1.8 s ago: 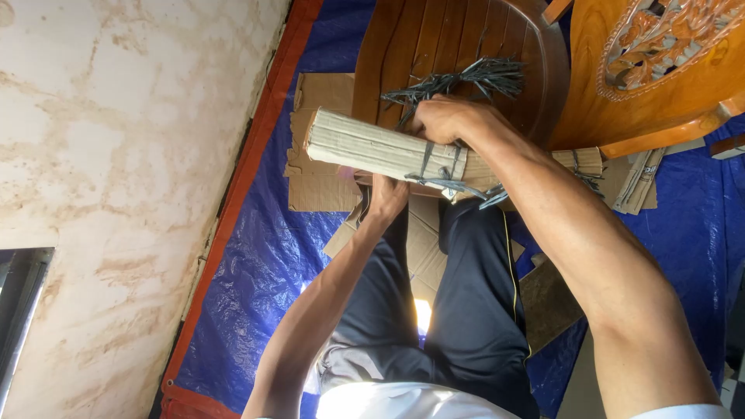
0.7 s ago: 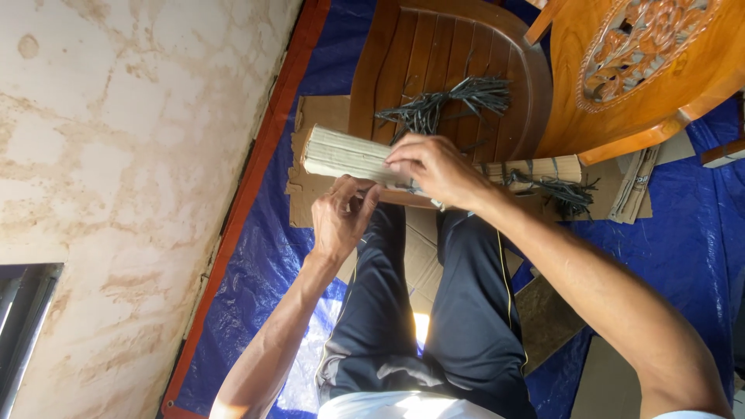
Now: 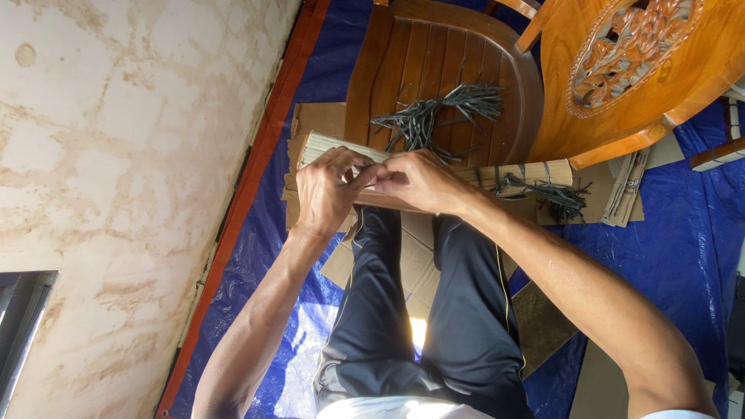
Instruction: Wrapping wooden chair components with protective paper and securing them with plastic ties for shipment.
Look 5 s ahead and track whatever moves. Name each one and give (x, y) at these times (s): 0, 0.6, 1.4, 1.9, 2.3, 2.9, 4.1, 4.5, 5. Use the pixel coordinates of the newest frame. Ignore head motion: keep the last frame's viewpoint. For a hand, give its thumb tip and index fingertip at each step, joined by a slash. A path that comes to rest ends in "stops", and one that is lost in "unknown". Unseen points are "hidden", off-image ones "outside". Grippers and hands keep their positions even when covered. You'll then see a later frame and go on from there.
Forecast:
grey plastic tie: (370, 170) (379, 193) (388, 193) (385, 184) (389, 185) (384, 180) (376, 176) stops
left hand: (381, 170)/(365, 169) (377, 194)/(372, 172) (375, 192)/(374, 189) (372, 207)/(370, 212) (372, 199)/(377, 208) (377, 199)/(382, 206) (384, 186)/(375, 163) (374, 190)/(370, 180) (383, 192)/(370, 179)
right hand: (378, 189)/(374, 183) (380, 194)/(385, 190) (386, 181)/(388, 183) (397, 179)/(400, 174) (402, 170)/(403, 172) (386, 172)/(384, 173) (381, 182)/(386, 182) stops

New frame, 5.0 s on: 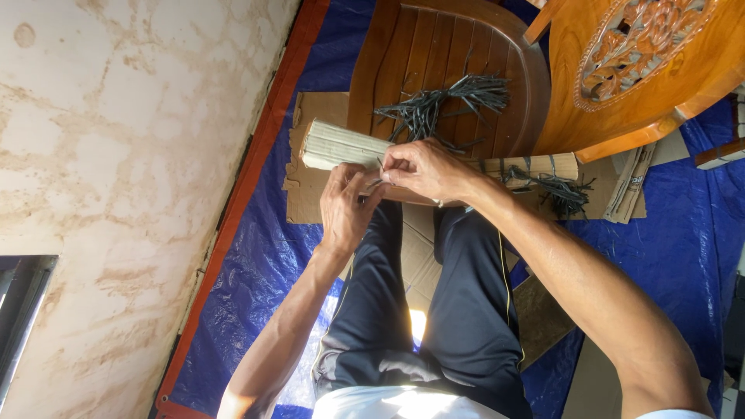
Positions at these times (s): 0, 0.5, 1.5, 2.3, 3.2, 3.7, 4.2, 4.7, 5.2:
grey plastic tie: (380, 175) (381, 171) (380, 183) (379, 180) (382, 174) (385, 176) (388, 174) (399, 180) (399, 180)
left hand: (387, 187)/(375, 173) (378, 191)/(374, 186) (384, 192)/(382, 182) (383, 188)/(378, 176) (380, 180)/(382, 169) (377, 180)/(379, 174) (377, 189)/(375, 180) (365, 160)/(368, 156) (363, 153)/(364, 150)
right hand: (384, 179)/(387, 177) (384, 176)/(386, 174) (388, 187)/(389, 181) (389, 185)/(393, 181) (391, 176)/(393, 171) (391, 174)/(394, 173) (404, 165)/(408, 163) (455, 99)/(455, 95) (467, 108)/(456, 79)

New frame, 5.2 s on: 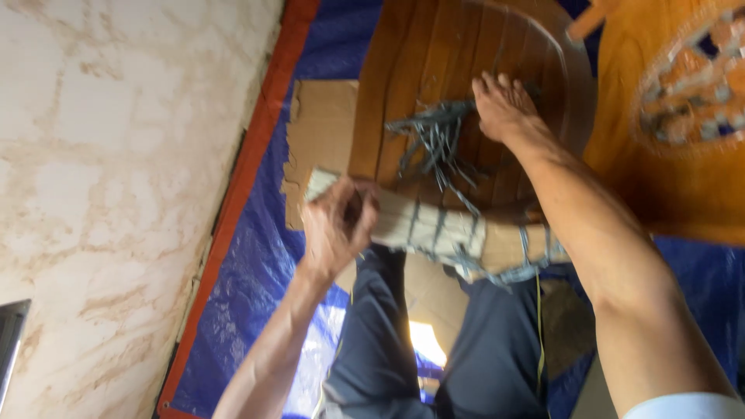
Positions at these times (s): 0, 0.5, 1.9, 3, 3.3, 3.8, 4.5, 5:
bundle of grey plastic ties: (466, 113) (454, 98) (453, 150) (457, 135) (463, 135) (472, 126) (490, 129) (524, 116)
grey plastic tie: hidden hidden hidden (385, 124) (384, 122) (384, 120) (384, 119) (383, 102)
left hand: (370, 195)/(371, 191) (374, 189)/(370, 184) (384, 114)/(371, 93) (363, 109)/(355, 106) (358, 108)/(351, 106) (348, 108)/(339, 105) (321, 106)/(312, 105) (312, 108)/(302, 109)
right hand: (490, 118)/(479, 84) (465, 108)/(469, 103) (467, 146)/(465, 142) (476, 138)/(468, 133) (479, 138)/(475, 139) (489, 138)/(483, 132) (502, 139)/(496, 146) (530, 129)/(543, 122)

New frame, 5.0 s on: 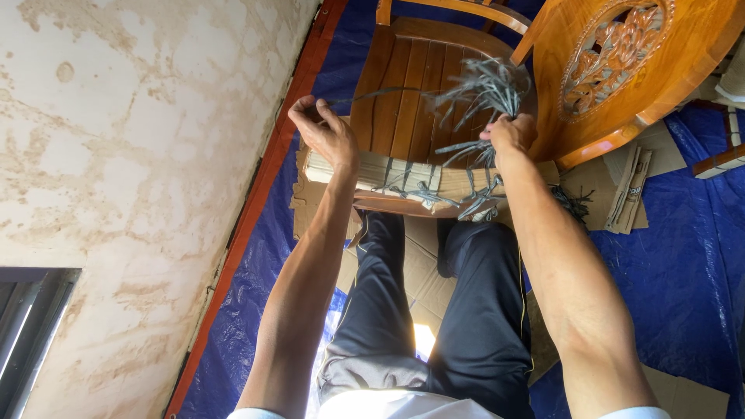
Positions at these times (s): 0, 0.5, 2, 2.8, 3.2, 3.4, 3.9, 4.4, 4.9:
bundle of grey plastic ties: (495, 107) (461, 115) stops
grey plastic tie: (375, 93) (374, 111) stops
left hand: (319, 99)/(312, 100) (351, 93)/(343, 90) (349, 93)/(343, 93) stops
right hand: (502, 119)/(514, 115) (478, 113)/(484, 107) (475, 117)/(471, 116) stops

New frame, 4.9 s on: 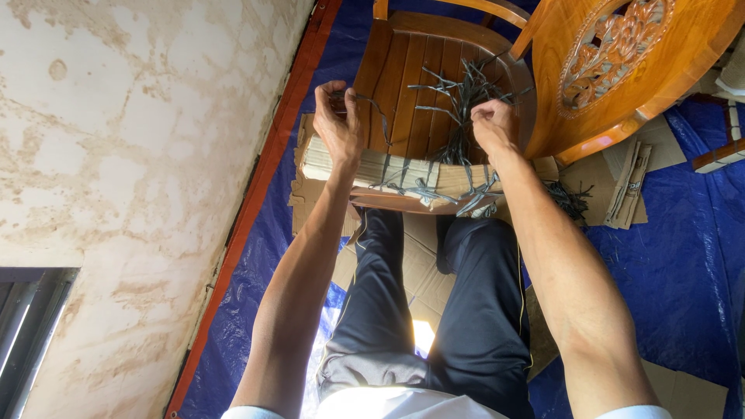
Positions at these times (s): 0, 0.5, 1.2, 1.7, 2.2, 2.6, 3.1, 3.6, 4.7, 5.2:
grey plastic tie: (376, 105) (376, 105) (377, 105) (376, 105) (375, 105) (385, 106) (370, 105) hidden (363, 194) (357, 179)
left hand: (350, 88)/(343, 86) (350, 88)/(344, 87) (351, 88)/(344, 88) (350, 88)/(343, 87) (349, 89)/(343, 88) (361, 90)/(355, 87) (324, 113)/(313, 107) (398, 205)/(385, 184) (358, 204)/(348, 208) (362, 201)/(355, 195)
right hand: (476, 115)/(471, 113) (478, 115)/(471, 113) (479, 114)/(472, 112) (477, 113)/(472, 112) (477, 113)/(472, 112) (457, 111)/(448, 99) (417, 108)/(410, 112) (416, 165)/(411, 164) (379, 162)/(373, 161) (377, 179)/(373, 176)

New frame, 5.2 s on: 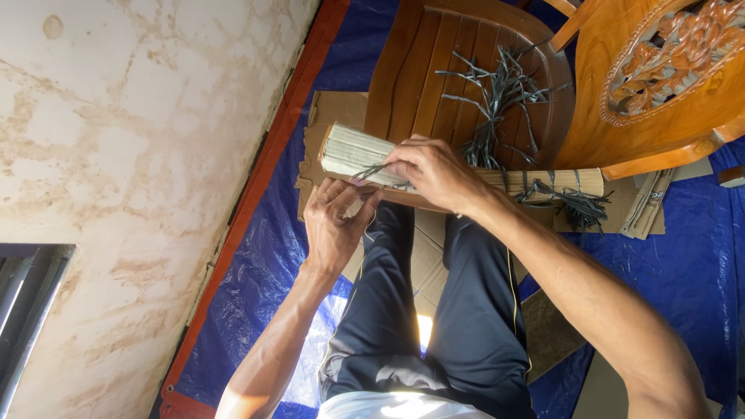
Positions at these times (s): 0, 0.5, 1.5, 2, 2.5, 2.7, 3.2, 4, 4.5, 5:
grey plastic tie: (374, 171) (382, 160) (381, 190) (384, 187) (380, 190) (380, 188) (369, 180) (393, 174) (394, 169) (387, 169)
left hand: (380, 195)/(373, 188) (382, 166)/(372, 160) (380, 196)/(381, 181) (380, 191)/(377, 190) (370, 174)/(377, 204) (372, 176)/(375, 202) (372, 180)/(376, 186) (361, 186)/(376, 196) (365, 185)/(378, 187) (383, 188)/(388, 190)
right hand: (392, 172)/(388, 169) (379, 187)/(375, 186) (381, 185)/(390, 189) (396, 181)/(388, 179) (394, 181)/(386, 175) (393, 181)/(384, 175) (391, 182)/(387, 179) (410, 152)/(413, 160) (401, 176)/(398, 172) (393, 178)/(392, 171)

